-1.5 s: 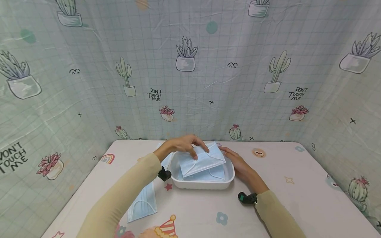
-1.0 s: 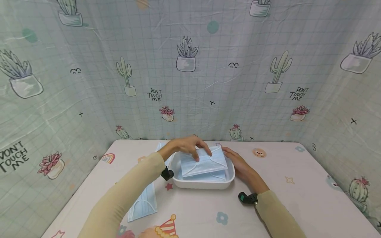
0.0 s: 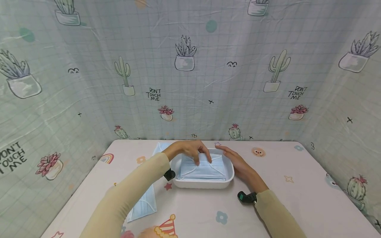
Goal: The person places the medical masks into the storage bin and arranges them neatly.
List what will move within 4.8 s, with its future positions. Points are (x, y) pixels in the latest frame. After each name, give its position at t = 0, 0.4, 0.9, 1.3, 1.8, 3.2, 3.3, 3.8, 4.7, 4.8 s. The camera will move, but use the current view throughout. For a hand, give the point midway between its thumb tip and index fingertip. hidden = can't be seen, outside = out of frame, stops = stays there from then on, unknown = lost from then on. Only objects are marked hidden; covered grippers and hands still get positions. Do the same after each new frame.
left hand: (203, 164) (203, 165) (202, 166) (200, 160) (200, 159) (198, 161) (198, 161) (200, 159) (180, 142) (176, 143)

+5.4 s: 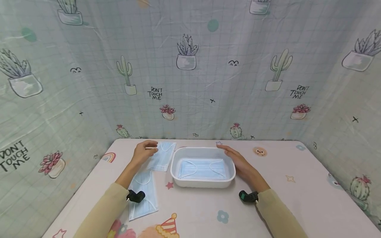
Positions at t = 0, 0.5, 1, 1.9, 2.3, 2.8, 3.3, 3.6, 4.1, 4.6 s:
light blue medical mask: (162, 156) (162, 156) (162, 156) (157, 155) (156, 155) (155, 156) stops
left hand: (156, 146) (152, 152) (152, 153) (150, 153) (149, 152) (150, 154) stops

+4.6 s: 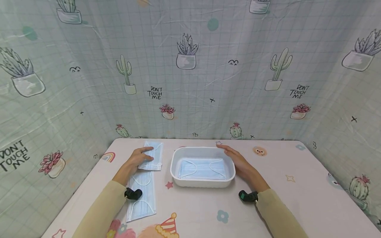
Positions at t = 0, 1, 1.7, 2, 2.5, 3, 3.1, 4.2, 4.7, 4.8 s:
light blue medical mask: (151, 155) (149, 150) (155, 145) (161, 144) (170, 143) (178, 145) (180, 145) (198, 152) (204, 156) (204, 156)
left hand: (151, 155) (149, 148) (155, 143) (161, 141) (170, 140) (179, 142) (180, 142) (197, 150) (202, 155) (202, 155)

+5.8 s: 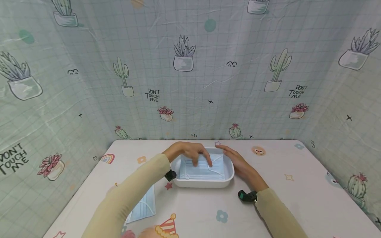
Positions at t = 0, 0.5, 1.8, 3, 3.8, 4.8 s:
left hand: (202, 166) (203, 166) (201, 160) (201, 160) (185, 150) (149, 158)

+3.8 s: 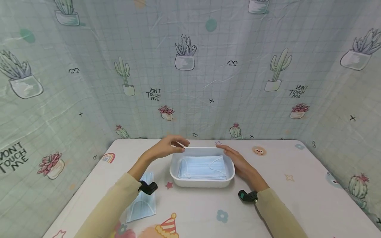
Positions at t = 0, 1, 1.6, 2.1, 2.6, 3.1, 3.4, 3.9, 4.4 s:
left hand: (186, 149) (150, 157) (145, 170) (137, 178) (140, 174) (137, 175) (137, 176) (139, 173) (140, 173)

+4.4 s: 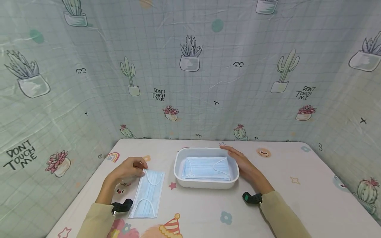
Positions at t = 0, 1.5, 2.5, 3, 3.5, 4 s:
light blue medical mask: (148, 193) (153, 175) (152, 169) (152, 169) (153, 164) (155, 158)
left hand: (144, 172) (148, 163) (149, 164) (148, 164) (148, 160) (149, 155)

